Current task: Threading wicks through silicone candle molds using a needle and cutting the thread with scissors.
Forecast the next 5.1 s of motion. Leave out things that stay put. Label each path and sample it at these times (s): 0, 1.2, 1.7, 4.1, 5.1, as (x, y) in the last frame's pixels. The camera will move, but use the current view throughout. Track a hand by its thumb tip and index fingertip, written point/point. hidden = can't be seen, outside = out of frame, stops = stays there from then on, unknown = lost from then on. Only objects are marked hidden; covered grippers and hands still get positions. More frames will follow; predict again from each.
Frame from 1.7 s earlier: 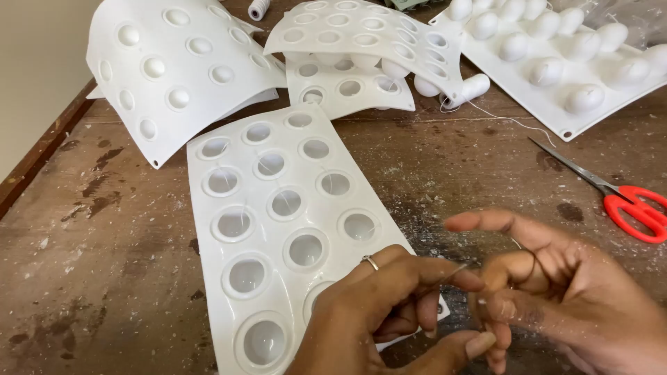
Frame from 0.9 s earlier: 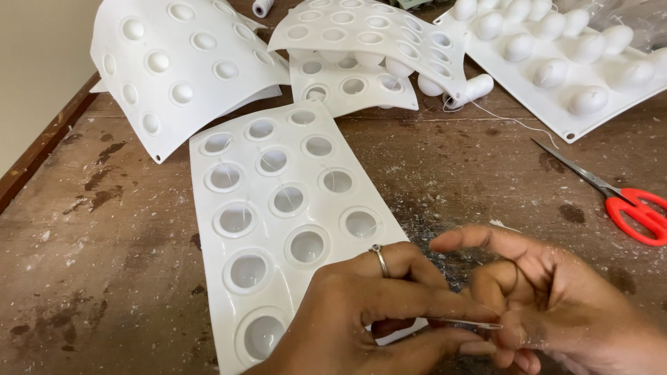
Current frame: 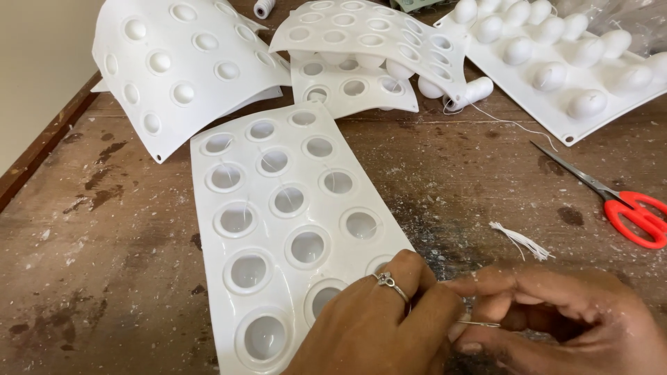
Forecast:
long metal needle: (474, 323) (473, 306) (485, 320) (496, 340) (432, 276)
short white wick thread: (488, 325) (485, 296) (496, 314) (504, 333) (483, 290)
left hand: (440, 334)/(449, 305) (468, 318)/(488, 345) (479, 336)/(495, 356) (482, 357)/(462, 351) (350, 325)/(314, 286)
right hand: (475, 329)/(461, 279) (500, 298)/(496, 282) (501, 308)/(499, 300) (515, 359)/(514, 336) (499, 290)/(468, 273)

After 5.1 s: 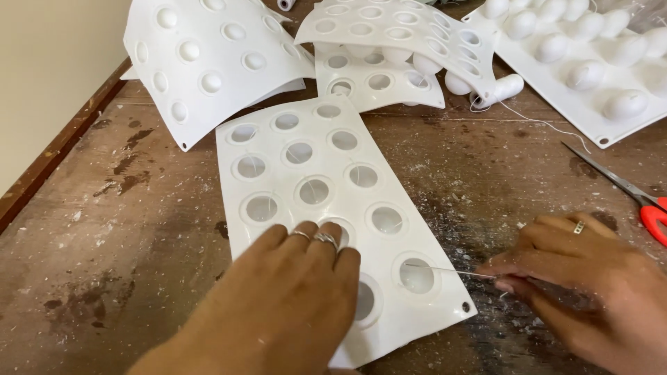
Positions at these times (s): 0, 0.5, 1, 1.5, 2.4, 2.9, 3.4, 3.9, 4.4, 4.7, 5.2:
white silicone mold with 15 round cavities: (325, 221) (333, 200) (333, 196) (332, 196) (344, 191) (338, 189) (346, 187) (347, 189) (346, 187) (333, 175) (330, 175)
long metal needle: (448, 270) (452, 284) (455, 299) (454, 301) (452, 305) (446, 294) (446, 297) (449, 282) (451, 282) (444, 274) (448, 282)
short white wick thread: (500, 285) (538, 355) (497, 359) (495, 362) (475, 339) (488, 343) (475, 343) (489, 347) (515, 347) (514, 349) (491, 329)
left hand: (367, 313)/(331, 274) (378, 218)/(363, 258) (363, 200)/(373, 216) (365, 200)/(374, 217) (418, 288)/(412, 217) (413, 267)/(414, 208) (427, 263)/(432, 198) (418, 290)/(396, 205) (388, 269)/(402, 204) (385, 225)/(390, 204) (359, 187)/(379, 200)
right hand: (517, 287)/(485, 268) (518, 328)/(509, 303) (518, 356)/(497, 328) (516, 356)/(495, 330) (492, 342)/(475, 315) (472, 321)/(466, 304) (460, 321)/(459, 304) (468, 317)/(469, 304) (497, 319)/(480, 302) (497, 321)/(487, 298) (508, 328)/(493, 305)

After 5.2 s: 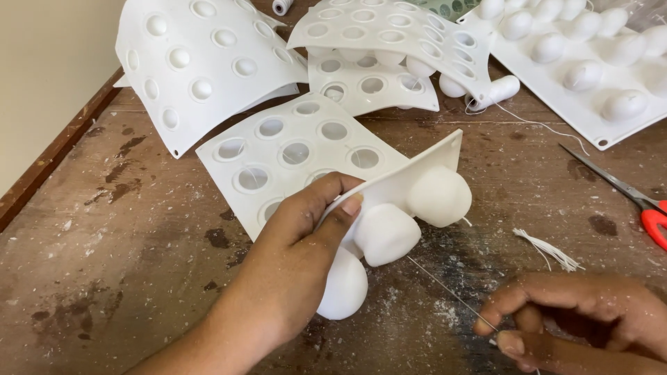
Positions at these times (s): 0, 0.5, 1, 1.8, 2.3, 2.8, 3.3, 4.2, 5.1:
white silicone mold with 15 round cavities: (328, 187) (332, 186) (331, 189) (331, 192) (338, 202) (345, 199) (342, 201) (342, 193) (305, 200)
long metal needle: (451, 294) (457, 296) (467, 296) (464, 298) (457, 310) (439, 294) (441, 298) hidden hidden
short white wick thread: (495, 343) (501, 343) (512, 345) (505, 350) (487, 354) (470, 357) (455, 341) hidden hidden
left hand: (357, 201)/(378, 213) (371, 209)/(386, 210) (403, 259)/(397, 219) (405, 252)/(389, 217) (419, 288)/(413, 233) (418, 270)/(418, 217) (418, 297)/(439, 236) (421, 308)/(425, 218) (443, 332)/(438, 242)
right hand: (513, 342)/(498, 318) (510, 345)/(503, 323) (545, 352)/(509, 322) (508, 336)/(504, 315) (486, 337)/(480, 316) (456, 324)/(453, 305) (450, 314)/(444, 293) (542, 257)/(525, 250) (557, 283)/(533, 265)

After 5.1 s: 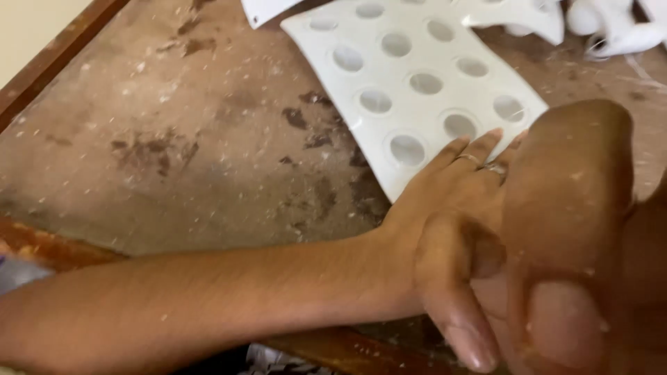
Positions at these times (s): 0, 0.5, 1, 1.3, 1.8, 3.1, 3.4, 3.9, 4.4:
white silicone mold with 15 round cavities: (432, 94) (432, 94) (432, 94) (432, 94) (432, 94) (427, 137) (425, 133) (419, 129) (439, 150)
short white wick thread: hidden hidden hidden hidden hidden (545, 201) (545, 221) stops
left hand: (514, 292)/(533, 207) (494, 271)/(529, 205) (503, 265)/(519, 198) (481, 257)/(490, 208) (478, 282)/(507, 186) (493, 231)/(510, 213) (490, 182)/(496, 171) (491, 174)/(500, 171) (496, 281)/(480, 270)
right hand: (581, 287)/(560, 266) (631, 294)/(609, 261) unknown

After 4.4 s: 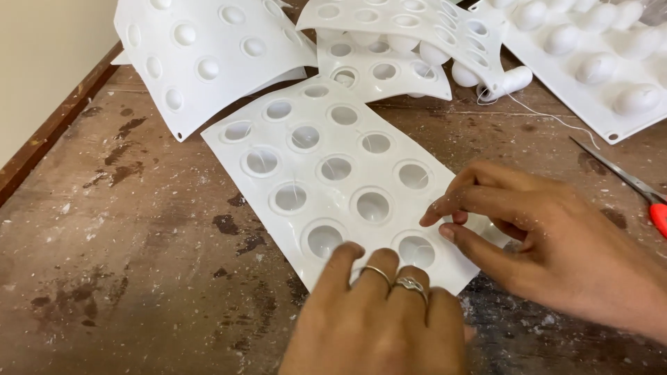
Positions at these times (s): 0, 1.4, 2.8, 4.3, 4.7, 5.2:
white silicone mold with 15 round cavities: (354, 193) (343, 182) (364, 178) (365, 167) stops
long metal needle: hidden hidden hidden (485, 267) (475, 252) (462, 233)
short white wick thread: hidden hidden hidden (549, 251) (531, 210) (502, 250)
left hand: (431, 309)/(416, 300) (426, 248)/(408, 266) (456, 331)/(436, 258) (473, 286)/(494, 275) (469, 307)/(491, 288) (473, 278)/(485, 271)
right hand: (458, 243)/(440, 226) (445, 243)/(452, 231) (513, 126)/(518, 123) (573, 256)/(560, 242) (564, 224)/(543, 204) (526, 269)/(511, 249)

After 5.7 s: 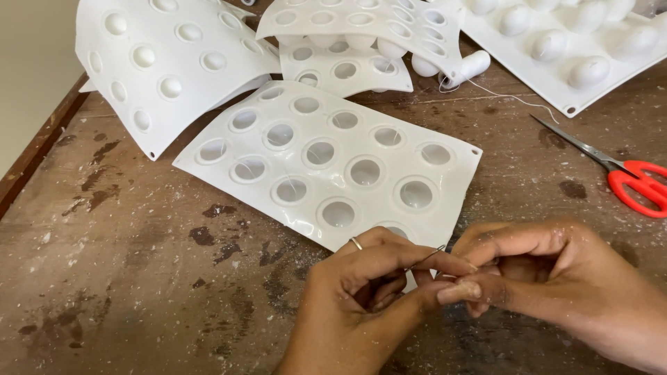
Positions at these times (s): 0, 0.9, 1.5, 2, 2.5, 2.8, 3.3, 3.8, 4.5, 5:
long metal needle: (427, 257) (422, 248) (418, 242) (413, 244) (441, 262) (449, 269) (448, 268) (448, 268) (446, 268) (441, 263)
short white wick thread: (446, 275) (452, 296) hidden hidden (462, 255) (461, 261) (459, 260) (459, 261) (452, 263) hidden
left hand: (452, 291)/(458, 271) (439, 303)/(429, 291) (440, 260)/(420, 272) (431, 253)/(407, 289) (441, 272)/(465, 297) (450, 279)/(480, 305) (447, 278)/(471, 311) (447, 280)/(471, 308) (447, 278)/(467, 306) (418, 309)/(423, 306)
right hand: (469, 301)/(452, 283) (471, 324)/(463, 300) (444, 299)/(425, 245) (451, 288)/(438, 267) (473, 262)/(467, 250) (471, 262)/(467, 255) (469, 265)/(469, 258) (465, 266)/(465, 259) (468, 269)/(459, 261) (460, 288)/(445, 271)

